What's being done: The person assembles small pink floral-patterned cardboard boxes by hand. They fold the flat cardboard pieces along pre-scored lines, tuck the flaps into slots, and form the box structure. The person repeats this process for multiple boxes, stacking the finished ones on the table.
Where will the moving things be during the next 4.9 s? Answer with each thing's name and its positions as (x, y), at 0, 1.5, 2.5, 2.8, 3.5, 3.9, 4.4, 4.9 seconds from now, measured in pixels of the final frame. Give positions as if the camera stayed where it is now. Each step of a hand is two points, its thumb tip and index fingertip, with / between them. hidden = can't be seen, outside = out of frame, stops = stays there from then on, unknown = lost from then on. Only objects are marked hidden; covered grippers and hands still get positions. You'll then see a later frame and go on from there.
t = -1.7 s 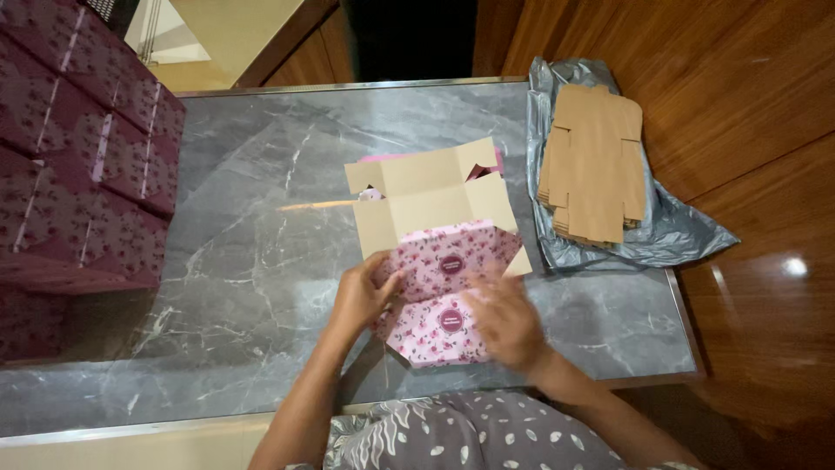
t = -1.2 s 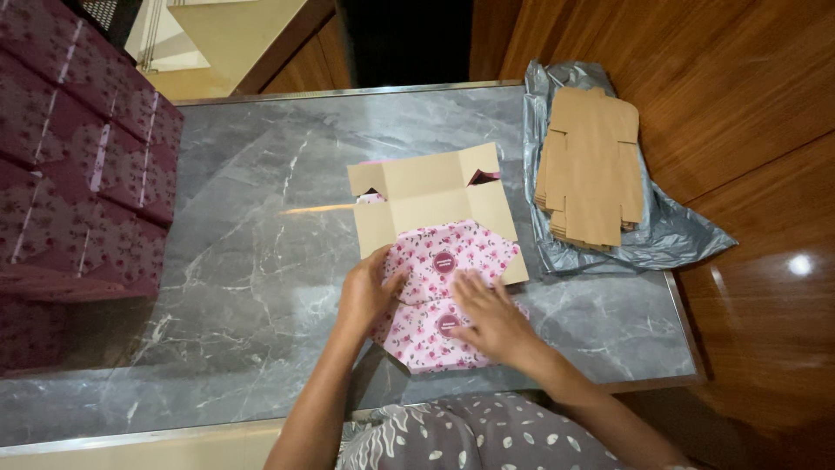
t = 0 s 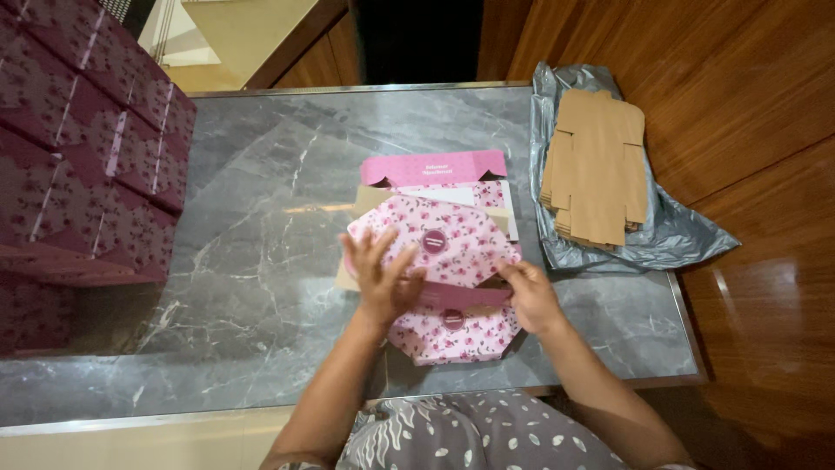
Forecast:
pink floral cardboard box: (431, 251) (439, 272) (447, 298) (439, 200) (431, 217) (426, 214) (427, 217) (424, 221)
left hand: (427, 259)/(416, 236) (388, 242)/(380, 204) (345, 217)/(330, 191) (279, 231)/(267, 202) (382, 303)/(322, 282) (426, 303)/(379, 267) (442, 301)/(444, 260) (437, 301)/(422, 269)
right hand: (505, 266)/(495, 266) (516, 226)/(505, 210) (493, 222)/(487, 211) (530, 220)/(518, 216) (535, 271)/(552, 242) (482, 287)/(478, 263) (485, 275)/(521, 221) (474, 288)/(470, 244)

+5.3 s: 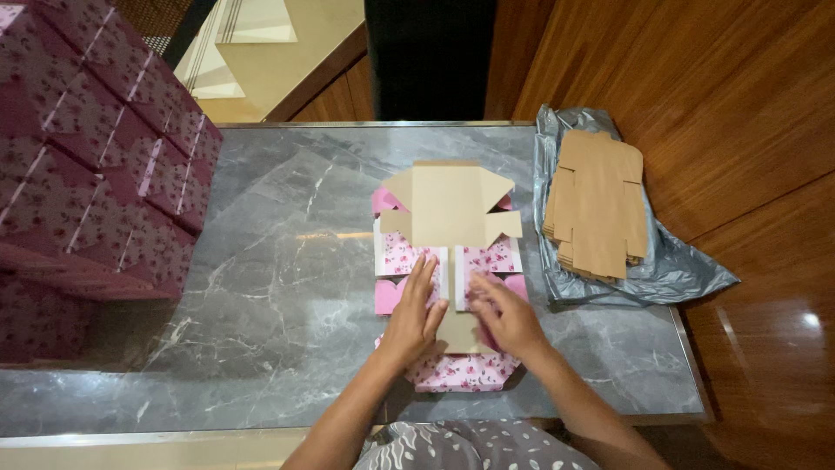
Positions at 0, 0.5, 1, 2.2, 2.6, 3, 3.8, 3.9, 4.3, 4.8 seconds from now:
pink floral cardboard box: (447, 255) (448, 263) (440, 272) (452, 295) (478, 307) (430, 250) (414, 224) (415, 224) (421, 230) (427, 234)
left hand: (447, 299)/(432, 257) (384, 277)/(370, 251) (417, 261)/(406, 228) (425, 239)/(393, 210) (447, 273)/(442, 236) (397, 231)/(382, 218) (410, 248)/(385, 220) (411, 242)/(398, 228) (425, 251)/(419, 256) (435, 257)/(433, 262)
right hand: (478, 303)/(477, 275) (481, 275)/(522, 227) (461, 281)/(463, 242) (472, 269)/(472, 222) (536, 246)/(547, 220) (551, 298)/(563, 270) (481, 299)/(484, 279) (480, 299)/(480, 286) (491, 282)/(497, 278) (495, 281)/(502, 279)

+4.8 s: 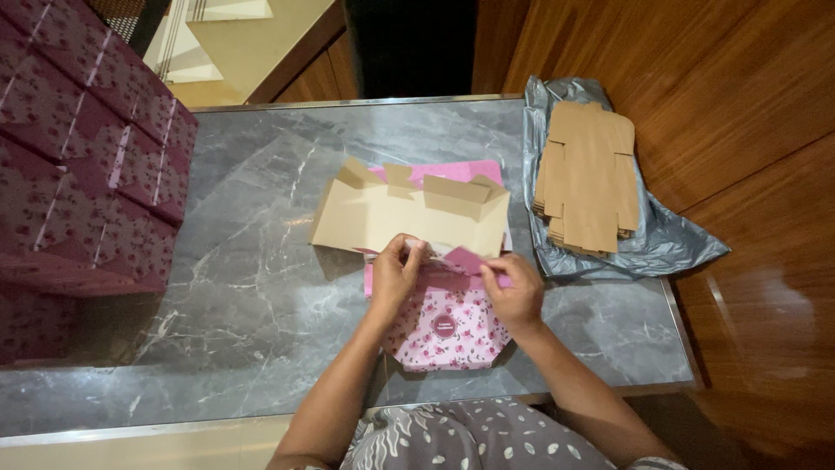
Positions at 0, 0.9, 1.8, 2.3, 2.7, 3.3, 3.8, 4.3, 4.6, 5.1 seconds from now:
pink floral cardboard box: (412, 219) (427, 238) (425, 251) (421, 207) (448, 208) (447, 219) (460, 213) (452, 214) (485, 215) (480, 214)
left hand: (423, 243)/(420, 248) (444, 288)/(436, 289) (443, 249)/(467, 259) (458, 259)/(455, 258) (427, 269)/(432, 262) (406, 272)/(405, 266) (429, 277)/(431, 269) (440, 276)/(441, 261) (415, 242)/(441, 219) (434, 235)/(454, 231)
right hand: (484, 265)/(491, 264) (516, 238)/(522, 217) (494, 284)/(487, 279) (481, 289)/(473, 275) (503, 256)/(512, 232) (492, 251)/(492, 243) (472, 259)/(471, 255) (466, 269)/(463, 251) (474, 269)/(499, 230) (514, 261)/(507, 233)

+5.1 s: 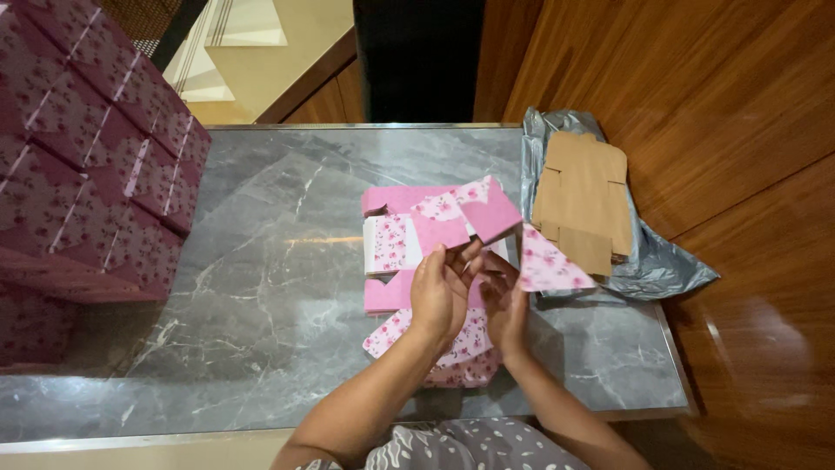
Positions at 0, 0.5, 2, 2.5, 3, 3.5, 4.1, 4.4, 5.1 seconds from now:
pink floral cardboard box: (480, 228) (486, 236) (493, 234) (475, 235) (511, 248) (456, 290) (452, 281) stops
left hand: (437, 246)/(455, 243) (466, 264)/(493, 273) (464, 275)/(476, 300) (465, 278)/(487, 291) (453, 336)/(459, 342) (416, 313)/(406, 243) (419, 278)/(403, 245) (411, 277)/(409, 262) (411, 277)/(412, 268)
right hand: (511, 274)/(505, 248) (529, 258)/(525, 237) (513, 259)/(517, 240) (501, 255)/(502, 236) (485, 279)/(479, 256) (491, 333)/(477, 308) (495, 295)/(503, 263) (485, 293)/(499, 258) (486, 292)/(505, 257)

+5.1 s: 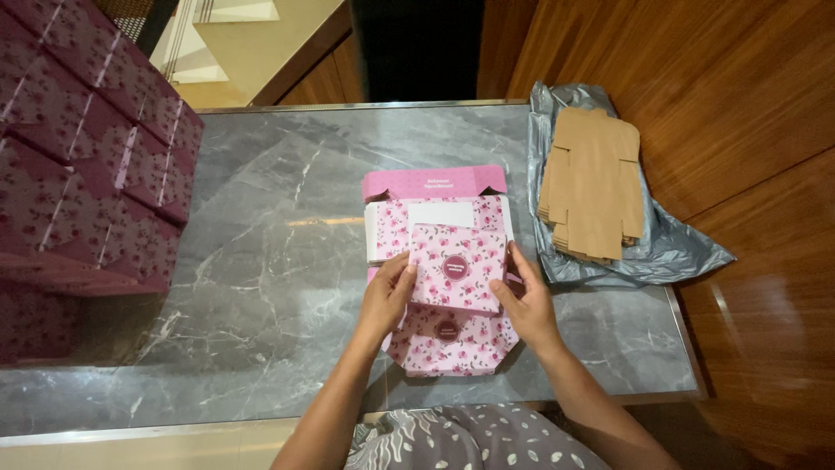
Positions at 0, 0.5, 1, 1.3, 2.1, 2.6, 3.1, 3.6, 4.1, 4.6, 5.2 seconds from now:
pink floral cardboard box: (457, 268) (464, 267) (447, 269) (442, 261) (448, 259) (448, 259) (445, 270) (438, 269) (330, 262) (289, 235) (288, 229)
flat pink floral box blank: (441, 217) (441, 217) (441, 217) (441, 217) (441, 217) (441, 217) (441, 217) (441, 217) (441, 217) (441, 217) (447, 267)
left hand: (413, 269)/(414, 258) (424, 291)/(409, 240) (418, 299)/(397, 237) (410, 294)/(392, 231) (415, 275)/(399, 222) (415, 274)/(399, 223) (408, 263)/(402, 231) (407, 284)/(385, 238) (384, 293)/(357, 252) (328, 248)/(309, 217) (369, 246)/(358, 217)
right hand: (491, 282)/(512, 244) (501, 297)/(524, 256) (493, 317)/(506, 300) (496, 303)/(514, 274) (491, 285)/(490, 268) (492, 281)/(492, 263) (492, 288)/(491, 250) (498, 250)/(487, 240) (388, 273)/(380, 264) (439, 374)/(420, 344) (458, 364)/(448, 350)

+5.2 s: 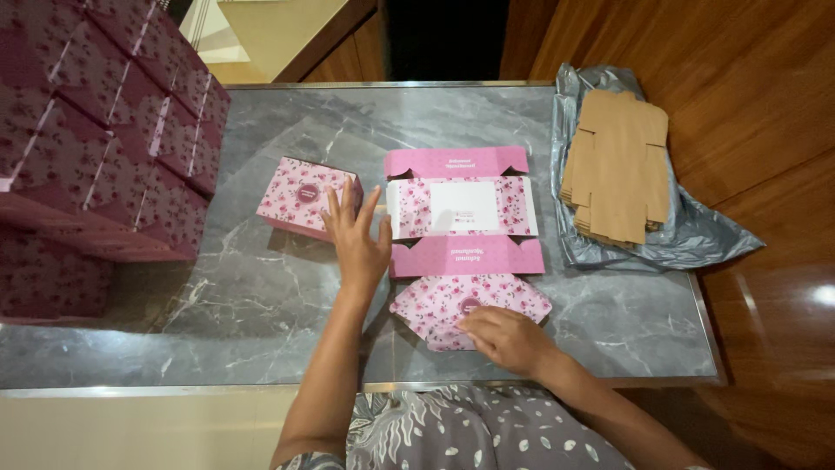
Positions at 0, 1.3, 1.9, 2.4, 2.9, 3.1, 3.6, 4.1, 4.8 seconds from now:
flat pink floral box blank: (466, 242) (463, 201) (477, 174) (481, 173) (477, 176) (475, 178) (461, 183) (473, 191) (475, 195)
left hand: (387, 220)/(378, 190) (469, 312)/(472, 281) (461, 301)/(468, 278) (465, 315)/(469, 284) (462, 323)/(467, 290) (451, 312)/(439, 270) (477, 329)/(468, 266) (428, 286)/(445, 257) (425, 262)/(417, 254)
right hand: (471, 339)/(462, 325) (527, 305)/(538, 273) (476, 340)/(477, 289) (530, 285)/(565, 247) (480, 311)/(483, 273) (482, 306)/(486, 264) (484, 310)/(488, 263) (527, 311)/(524, 257) (501, 286)/(505, 262)

